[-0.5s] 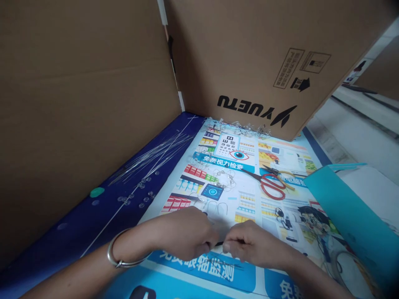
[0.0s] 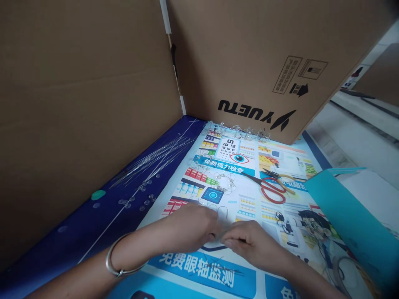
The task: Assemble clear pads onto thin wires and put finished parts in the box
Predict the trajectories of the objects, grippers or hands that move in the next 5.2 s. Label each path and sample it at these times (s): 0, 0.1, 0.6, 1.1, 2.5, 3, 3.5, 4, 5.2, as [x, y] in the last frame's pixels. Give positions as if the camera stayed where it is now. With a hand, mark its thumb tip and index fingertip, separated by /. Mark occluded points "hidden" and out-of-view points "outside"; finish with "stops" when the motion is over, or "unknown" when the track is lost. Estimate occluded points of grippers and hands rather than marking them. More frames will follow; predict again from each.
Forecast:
thin bent wire with clear pad: [222, 223] [223, 222] [225, 220] [226, 220] [229, 213] [231, 210] stops
left hand: [210, 232]/[207, 240] [209, 231]/[209, 238] [214, 233]/[213, 240] [216, 229]/[218, 239] [226, 217]/[223, 219] [230, 214]/[226, 217] [231, 212]/[225, 218] [231, 210]/[225, 217] [230, 206]/[225, 218]
right hand: [228, 240]/[236, 257] [228, 239]/[237, 255] [233, 240]/[231, 247] [239, 241]/[231, 245] [234, 215]/[235, 219] [235, 212]/[236, 221] [233, 216]/[235, 223] [235, 213]/[237, 221] [237, 213]/[237, 222]

